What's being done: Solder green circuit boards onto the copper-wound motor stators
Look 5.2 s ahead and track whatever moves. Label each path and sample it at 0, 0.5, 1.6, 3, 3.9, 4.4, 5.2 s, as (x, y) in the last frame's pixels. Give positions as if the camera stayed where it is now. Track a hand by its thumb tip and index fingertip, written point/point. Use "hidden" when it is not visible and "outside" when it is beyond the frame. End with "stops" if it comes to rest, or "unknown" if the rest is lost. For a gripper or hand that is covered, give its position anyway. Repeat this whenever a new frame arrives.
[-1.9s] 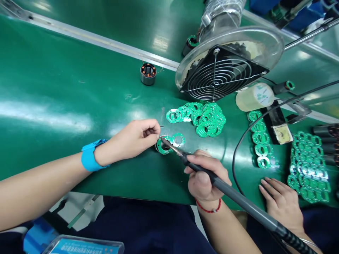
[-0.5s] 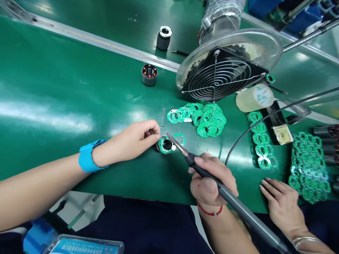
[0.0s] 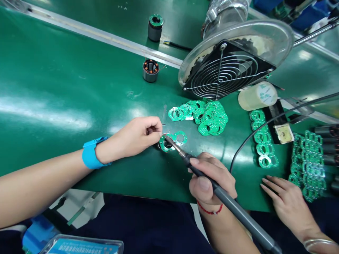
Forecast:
soldering iron: (217, 189) (185, 162) (187, 143) (221, 183) (201, 161) (203, 150) (188, 156)
motor stator with green board on top: (166, 143) (168, 142) outside hidden hidden hidden hidden
copper-wound motor stator: (150, 71) (150, 71) (147, 102) (166, 137) (164, 138) (164, 144) (167, 144)
green ring circuit board: (180, 138) hidden (179, 139) (180, 137) (180, 137) (170, 142) (167, 142)
left hand: (157, 135)/(157, 138) (156, 133)/(156, 138) (152, 111)/(150, 98) (163, 139)/(176, 131) (165, 143)/(172, 131) (165, 148)/(168, 136) (168, 137)/(163, 138)
right hand: (198, 176)/(192, 158) (169, 151)/(168, 133) (180, 144)/(176, 128) (199, 166)/(200, 163) (188, 151)/(187, 139) (182, 142)/(190, 128) (171, 146)/(174, 126)

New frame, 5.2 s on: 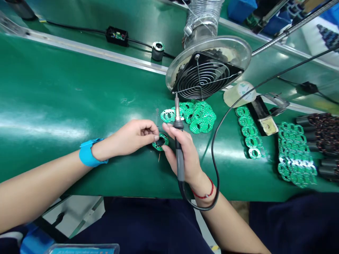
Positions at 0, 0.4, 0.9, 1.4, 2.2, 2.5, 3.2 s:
soldering iron: (180, 152) (193, 160) (205, 169) (176, 153) (185, 158) (206, 169) (177, 153)
left hand: (161, 137)/(157, 139) (152, 134)/(152, 136) (152, 134)/(151, 136) (148, 135)/(153, 130) (153, 135)/(152, 139) (153, 134)/(151, 138) (155, 139)/(154, 137)
right hand: (164, 145)/(164, 126) (176, 149)/(175, 132) (186, 161)/(180, 149) (162, 146)/(158, 130) (169, 148)/(168, 133) (188, 160)/(180, 150) (163, 146)/(163, 128)

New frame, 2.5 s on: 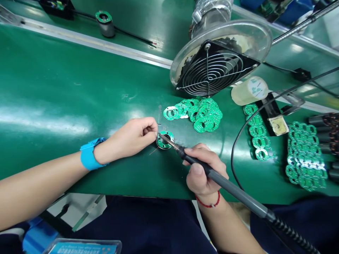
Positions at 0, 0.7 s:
soldering iron: (213, 174) (180, 154)
right hand: (192, 163)/(184, 151) (166, 146)/(165, 127)

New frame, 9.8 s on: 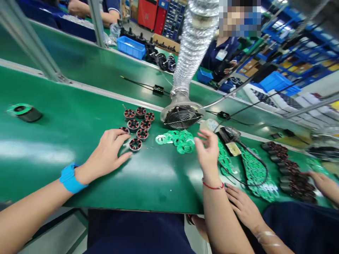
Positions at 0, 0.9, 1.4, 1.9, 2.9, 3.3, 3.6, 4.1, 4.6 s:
soldering iron: hidden (272, 167) (189, 164) (176, 162) (194, 178) (192, 182) (192, 182) (179, 166) (172, 162)
copper-wound motor stator: (136, 145) (135, 148) (135, 150) (150, 163) (155, 156) (155, 156) (154, 156) (154, 160) (155, 160)
green ring circuit board: hidden hidden hidden (170, 156) (166, 156) (166, 156) (166, 156) (167, 158) (158, 158)
right hand: (193, 137)/(196, 131) (272, 144)/(274, 142) (180, 156)/(179, 152) (171, 159)/(167, 151) (181, 171)/(181, 168) (179, 175)/(179, 172) (179, 174)/(179, 168) (168, 161)/(172, 152) (160, 160)/(161, 146)

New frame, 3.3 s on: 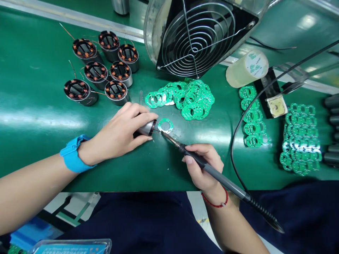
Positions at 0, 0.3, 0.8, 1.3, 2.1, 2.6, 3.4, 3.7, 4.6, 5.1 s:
soldering iron: (207, 167) (207, 168) (187, 143) (173, 141) (167, 149) (206, 154) (199, 159) (167, 147) (168, 146) (156, 137)
copper-wound motor stator: (148, 127) (147, 127) (146, 134) (145, 136) (147, 135) (149, 133) (150, 133) (149, 132) (144, 133) (142, 133)
green ring circuit board: (166, 126) (166, 126) (167, 129) (148, 133) (149, 134) (151, 132) (151, 132) (150, 130) (146, 131) (144, 131)
left hand: (151, 133)/(157, 119) (150, 133)/(158, 120) (157, 143)/(154, 127) (136, 132)/(147, 125) (143, 124)/(141, 127) (146, 120)/(145, 124) (144, 122)/(143, 124) (143, 121)/(142, 125) (144, 121)/(142, 123) (145, 124)/(145, 125)
right hand: (186, 154)/(185, 151) (185, 154)/(185, 146) (169, 135)/(176, 121) (155, 135)/(151, 111) (153, 138)/(146, 125) (189, 145)/(185, 124) (179, 146)/(182, 125) (150, 136)/(148, 115) (154, 133)/(146, 111) (150, 124)/(142, 111)

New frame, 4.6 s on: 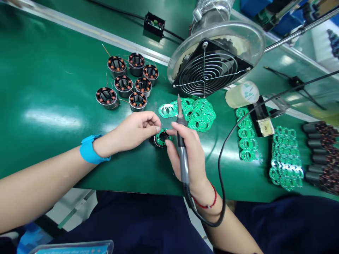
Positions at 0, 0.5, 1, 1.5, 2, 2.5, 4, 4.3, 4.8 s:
soldering iron: (183, 152) (172, 143) (193, 152) (222, 172) (220, 167) (195, 152) (180, 158) (210, 164) (214, 166)
left hand: (161, 128)/(159, 130) (162, 131)/(161, 132) (163, 127)/(160, 129) (160, 126)/(160, 130) (162, 123)/(161, 128) (162, 123)/(161, 128) (159, 131)/(156, 136) (156, 128)/(156, 132) (157, 125)/(157, 129)
right hand: (169, 140)/(168, 121) (167, 131)/(163, 121) (180, 137)/(179, 123) (202, 158)/(197, 147) (199, 153)/(193, 145) (179, 142)/(184, 124) (169, 143)/(165, 130) (192, 152)/(192, 135) (188, 154)/(190, 139)

